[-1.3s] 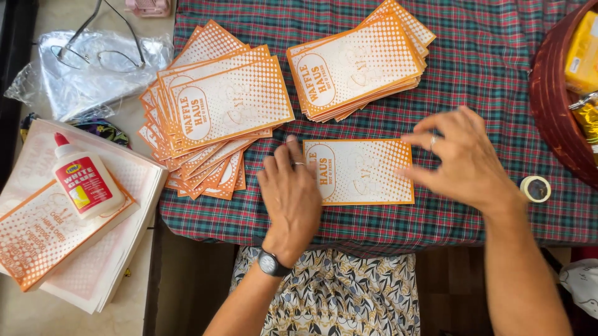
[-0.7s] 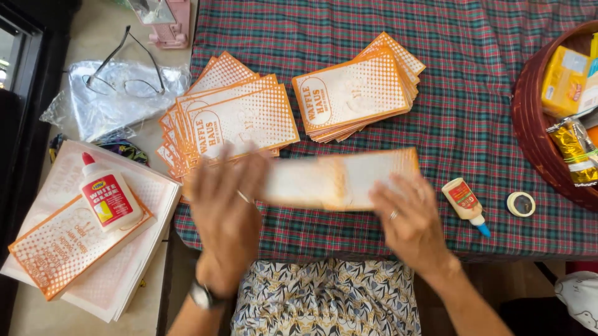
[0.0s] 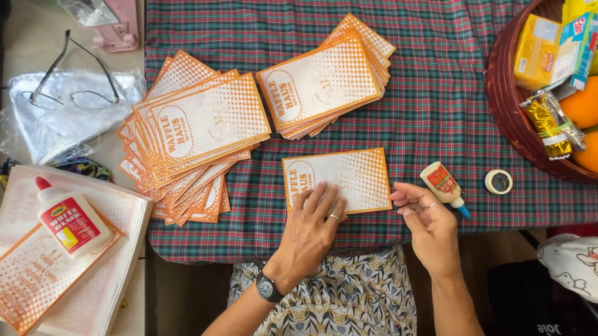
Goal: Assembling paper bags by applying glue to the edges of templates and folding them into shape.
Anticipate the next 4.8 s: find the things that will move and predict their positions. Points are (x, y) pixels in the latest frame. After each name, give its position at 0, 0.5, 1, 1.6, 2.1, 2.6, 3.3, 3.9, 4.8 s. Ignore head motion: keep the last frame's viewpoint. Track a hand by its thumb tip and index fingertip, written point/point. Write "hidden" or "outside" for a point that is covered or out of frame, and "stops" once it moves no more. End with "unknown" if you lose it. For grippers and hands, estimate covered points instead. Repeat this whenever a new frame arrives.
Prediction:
orange and white paper bag: (336, 182) (334, 179) (340, 172) (335, 164) (336, 168) (333, 151) (330, 179) stops
small glue bottle with blue nozzle: (444, 187) (439, 185) (425, 172) (413, 137) (432, 188) (359, 205) (441, 173) stops
left hand: (337, 216)/(342, 199) (323, 192)/(326, 193) (354, 182)/(364, 162) (367, 187)/(355, 148) (371, 187)/(354, 146) (359, 160)/(344, 170) (359, 207)/(358, 200) (293, 217)/(303, 211) (302, 213)/(303, 204)
right hand: (404, 207)/(396, 187) (425, 196)/(453, 163) (420, 172)/(429, 160) (405, 133)/(416, 126) (426, 190)/(434, 180) (358, 207)/(361, 196) (439, 158)/(451, 149) (371, 214)/(365, 214) (373, 217)/(374, 158)

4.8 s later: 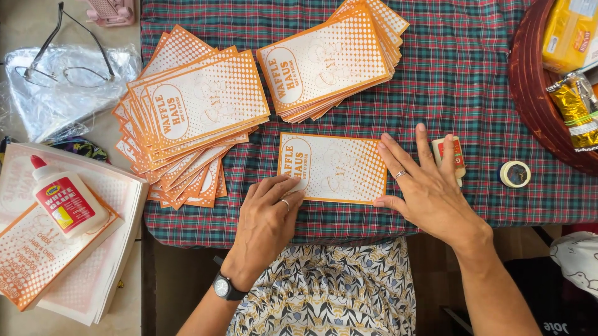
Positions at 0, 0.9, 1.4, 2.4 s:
orange and white paper bag: (333, 169) (335, 167) (350, 97) (322, 61)
orange and white paper bag: (207, 97) (207, 97) (250, 165) (340, 171)
small glue bottle with blue nozzle: (449, 160) (449, 160) (449, 160) (487, 165)
left hand: (302, 199)/(304, 190) (310, 167)/(279, 137) (225, 173)/(247, 147) (331, 196)/(335, 194)
right hand: (377, 206)/(380, 143) (378, 151)/(384, 127) (374, 124)/(358, 119) (485, 167)/(503, 153)

